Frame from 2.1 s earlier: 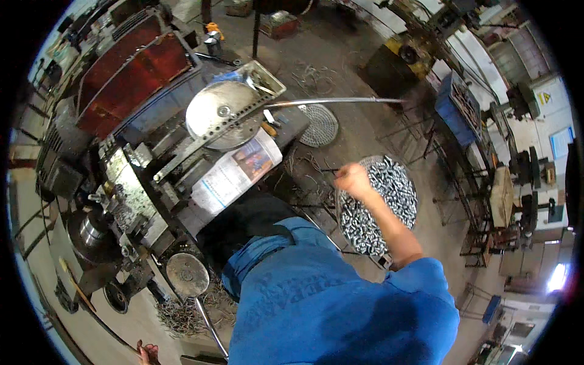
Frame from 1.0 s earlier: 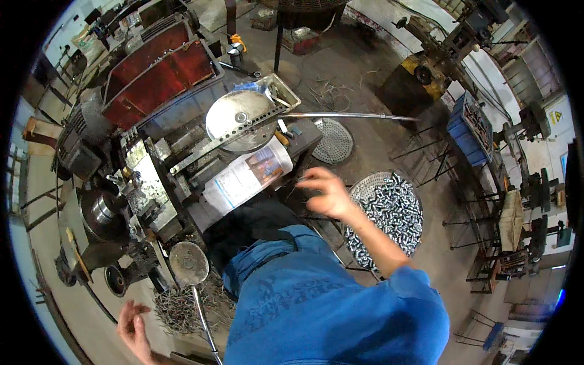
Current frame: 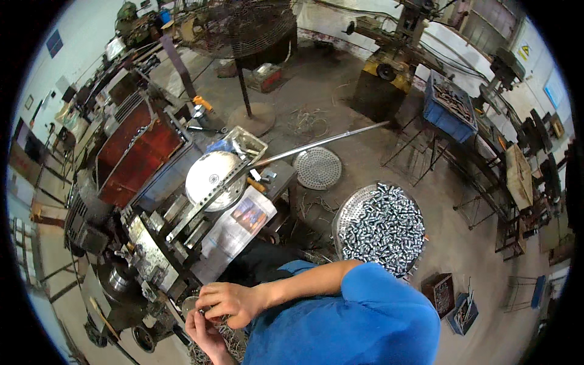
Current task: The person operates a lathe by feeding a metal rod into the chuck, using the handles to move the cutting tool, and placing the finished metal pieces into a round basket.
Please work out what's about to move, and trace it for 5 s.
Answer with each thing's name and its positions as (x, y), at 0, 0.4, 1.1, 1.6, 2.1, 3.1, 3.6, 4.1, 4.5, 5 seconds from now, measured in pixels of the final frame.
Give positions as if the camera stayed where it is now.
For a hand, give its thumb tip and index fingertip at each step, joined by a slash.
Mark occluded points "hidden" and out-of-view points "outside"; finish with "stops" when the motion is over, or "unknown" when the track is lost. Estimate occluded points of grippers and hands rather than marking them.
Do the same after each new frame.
small shiny metal piece: (202, 311) (205, 310) (211, 308) (184, 293) (175, 288) (181, 307) (251, 286) (233, 258) (145, 286) (131, 265)
long curved metal chuck lever: (125, 352) (125, 352) (125, 352) (125, 352) (125, 352) (125, 352) (125, 352) (125, 352) outside outside
left hand: (195, 314)/(202, 312) (200, 310)/(208, 319) (192, 338)/(183, 329) outside (166, 364)/(168, 361) outside unknown
right hand: (230, 322)/(214, 318) (232, 322)/(222, 318) (234, 314)/(222, 311) (211, 296)/(194, 296) (203, 297)/(195, 292) (213, 311)/(193, 309) (271, 292)/(257, 286) (255, 263)/(241, 257) (167, 280)/(148, 282) (140, 264)/(138, 260)

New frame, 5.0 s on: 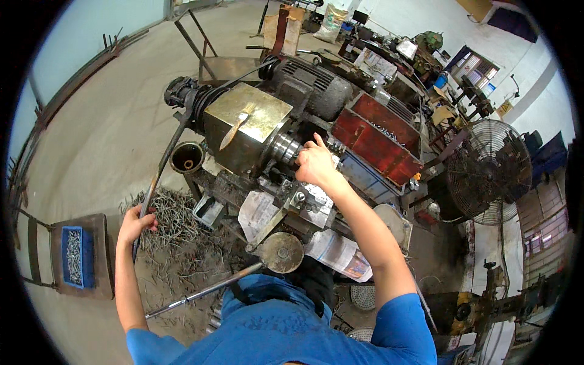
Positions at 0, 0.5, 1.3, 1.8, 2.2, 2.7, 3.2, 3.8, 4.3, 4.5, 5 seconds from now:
long curved metal chuck lever: (152, 185) (147, 194) (131, 165) (131, 165) (131, 165) (131, 165) (131, 165) (131, 165) (126, 183) (123, 172) (146, 184)
straight chrome feed lever on a disc: (416, 292) (416, 292) (416, 292) (416, 292) (383, 296) (366, 299) (412, 296) (415, 292) stops
steel lathe tool carriage: (312, 192) (312, 192) (312, 192) (312, 192) (307, 183) (302, 181) (303, 184) (316, 188) stops
short black switch handle: hidden hidden hidden (192, 201) (165, 228) (175, 219) (196, 199) hidden hidden hidden hidden
left hand: (152, 215)/(153, 211) (144, 230)/(137, 219) (170, 202)/(163, 194) (188, 208)/(184, 202) (165, 235)/(164, 232) (176, 226)/(173, 227) (202, 207)/(192, 203) (195, 213)/(190, 207) (114, 184)/(116, 203) (111, 175)/(109, 190) (148, 202)/(136, 207)
right hand: (301, 169)/(303, 165) (296, 169)/(298, 163) (336, 201)/(334, 182) (409, 286)/(417, 273) (380, 321)/(387, 319) (355, 323)/(359, 321) (408, 295)/(419, 286) (380, 222)/(380, 205) (304, 158)/(306, 158) (304, 159)/(302, 158) (302, 167)/(299, 161)

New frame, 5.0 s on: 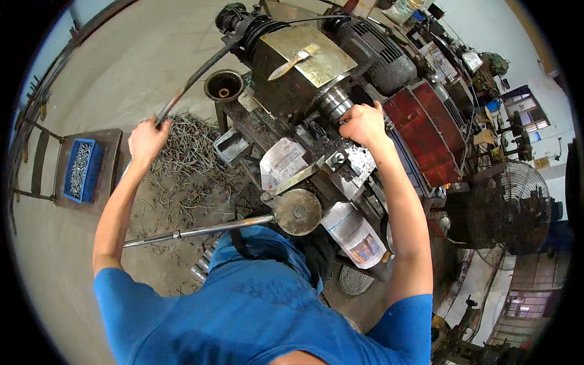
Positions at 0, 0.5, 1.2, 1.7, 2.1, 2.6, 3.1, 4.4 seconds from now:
small shiny metal piece: (345, 116) (438, 97) hidden hidden hidden hidden hidden hidden
small shiny metal piece: hidden hidden hidden (330, 326) (364, 296) (334, 203) (331, 180) (359, 123)
long curved metal chuck lever: (172, 102) (178, 103) (195, 89) (195, 89) (195, 89) (195, 89) (195, 89) (144, 81)
left hand: (169, 122)/(155, 126) (178, 119)/(173, 122) (167, 106)/(169, 106) (166, 101)/(167, 103) (200, 108)/(206, 86) (352, 219)/(338, 213) (338, 188)/(325, 185) (124, 102)/(124, 98)
right hand: (348, 129)/(345, 122) (429, 123)/(434, 103) (402, 301)/(410, 292) (325, 329)/(329, 326) (354, 307)/(365, 296) (335, 249)/(343, 225) (338, 214)/(333, 193) (353, 129)/(351, 121)

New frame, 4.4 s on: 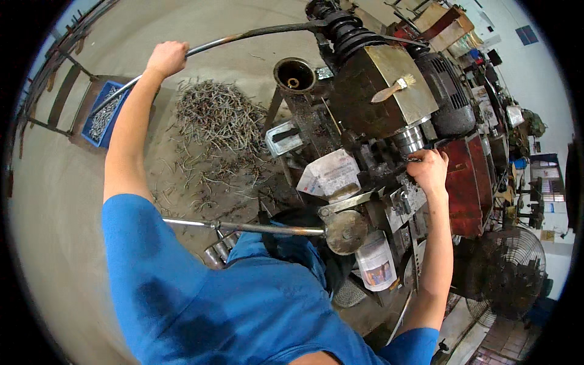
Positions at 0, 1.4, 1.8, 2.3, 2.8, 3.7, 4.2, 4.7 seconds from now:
small shiny metal piece: (413, 157) (393, 139) (393, 139) (393, 139) (393, 139) (402, 147) (396, 142) (455, 167)
long curved metal chuck lever: (214, 43) (292, 66) (292, 66) (292, 66) (292, 66) (272, 54) (270, 91) (275, 83)
straight chrome feed lever on a disc: (401, 318) (368, 310) (365, 306) (379, 327) (392, 330) hidden hidden hidden
steel lathe tool carriage: (408, 201) (387, 173) (394, 178) (394, 181) (405, 192) stops
short black switch handle: hidden (225, 124) (234, 121) (268, 114) (274, 125) hidden hidden hidden
left hand: (179, 57)/(180, 52) (228, 131)/(224, 125) (231, 127)/(228, 124) (266, 121)/(261, 112) (274, 137)/(266, 131) (243, 57)/(241, 48) (234, 113)/(218, 100) (239, 94)/(234, 92)
right hand: (413, 166)/(412, 157) (351, 328)/(355, 330) (342, 322)/(347, 319) (377, 330)/(391, 327) (390, 316)/(402, 311) (411, 173)/(413, 164) (402, 163)/(406, 159) (457, 199)/(471, 180)

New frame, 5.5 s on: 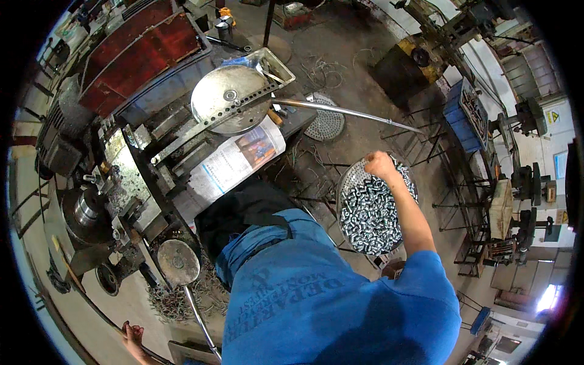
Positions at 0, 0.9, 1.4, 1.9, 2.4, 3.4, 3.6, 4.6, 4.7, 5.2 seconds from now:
small shiny metal piece: hidden (343, 165) (156, 248) (140, 253) (88, 210) (94, 202) stops
long curved metal chuck lever: (96, 309) (96, 309) (96, 309) (96, 309) (96, 309) (119, 347) (114, 349) (117, 339) stops
straight chrome feed lever on a disc: (351, 112) (351, 112) (351, 112) (351, 112) (351, 112) (351, 112) (351, 112) (348, 130) (333, 142) (293, 178)
steel lathe tool carriage: (130, 178) (130, 178) (130, 178) (130, 178) (130, 178) (130, 178) (130, 178) (150, 164) (147, 167) (134, 182)
left hand: (125, 325)/(126, 321) (134, 333)/(121, 327) (154, 237)/(183, 237) (147, 241)/(163, 243) (120, 318)/(110, 312) (140, 358)/(139, 359) (125, 338)/(118, 341) (157, 300)/(155, 300) (162, 305)/(161, 305) (163, 306)/(163, 306)
right hand: (367, 166)/(367, 159) (350, 169)/(345, 165) (206, 246)/(171, 240) (180, 248)/(156, 249) (119, 206)/(109, 204) (112, 199)/(110, 193) (116, 191)/(103, 188) (353, 132)/(355, 125) (352, 152)/(355, 142) (332, 195)/(334, 177)

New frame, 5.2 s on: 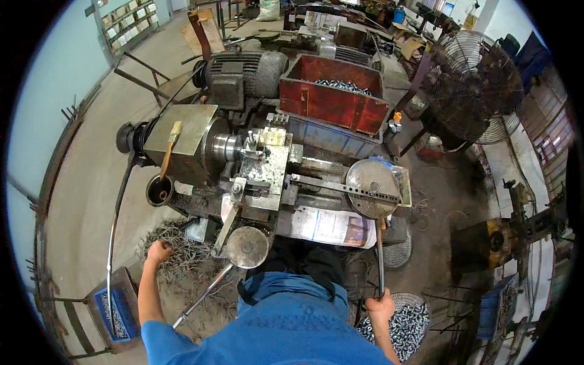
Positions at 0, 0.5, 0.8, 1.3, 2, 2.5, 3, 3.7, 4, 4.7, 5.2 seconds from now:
small shiny metal piece: (243, 149) (243, 149) (243, 149) (239, 149) (241, 147) (360, 74) hidden hidden hidden hidden hidden
small shiny metal piece: hidden hidden hidden hidden hidden hidden hidden (395, 292) (329, 239) (266, 234) (234, 213)
long curved metal chuck lever: (114, 224) (114, 224) (114, 224) (116, 215) (131, 239) (129, 226) (130, 237) stops
straight chrome feed lever on a disc: (381, 265) (425, 252) stops
short black switch handle: (172, 244) (190, 223) (191, 227) hidden hidden hidden hidden hidden hidden hidden hidden
left hand: (169, 250)/(167, 250) (194, 227)/(186, 229) (197, 235)/(188, 234) (121, 217)/(118, 213) (142, 248)/(139, 252) (140, 242)/(139, 242) (128, 221)/(132, 221) (131, 229)/(124, 216) (247, 231)/(242, 217) (263, 240)/(260, 238) (234, 217)/(234, 222)
right hand: (372, 299)/(382, 290) (413, 252)/(424, 235) (391, 243)/(395, 226) (256, 168)/(252, 155) (252, 158)/(254, 148) (366, 97)/(362, 74) (413, 281)/(415, 272) (387, 305)/(393, 292) (335, 275)/(330, 247) (285, 259)/(264, 242) (259, 234)/(236, 220)

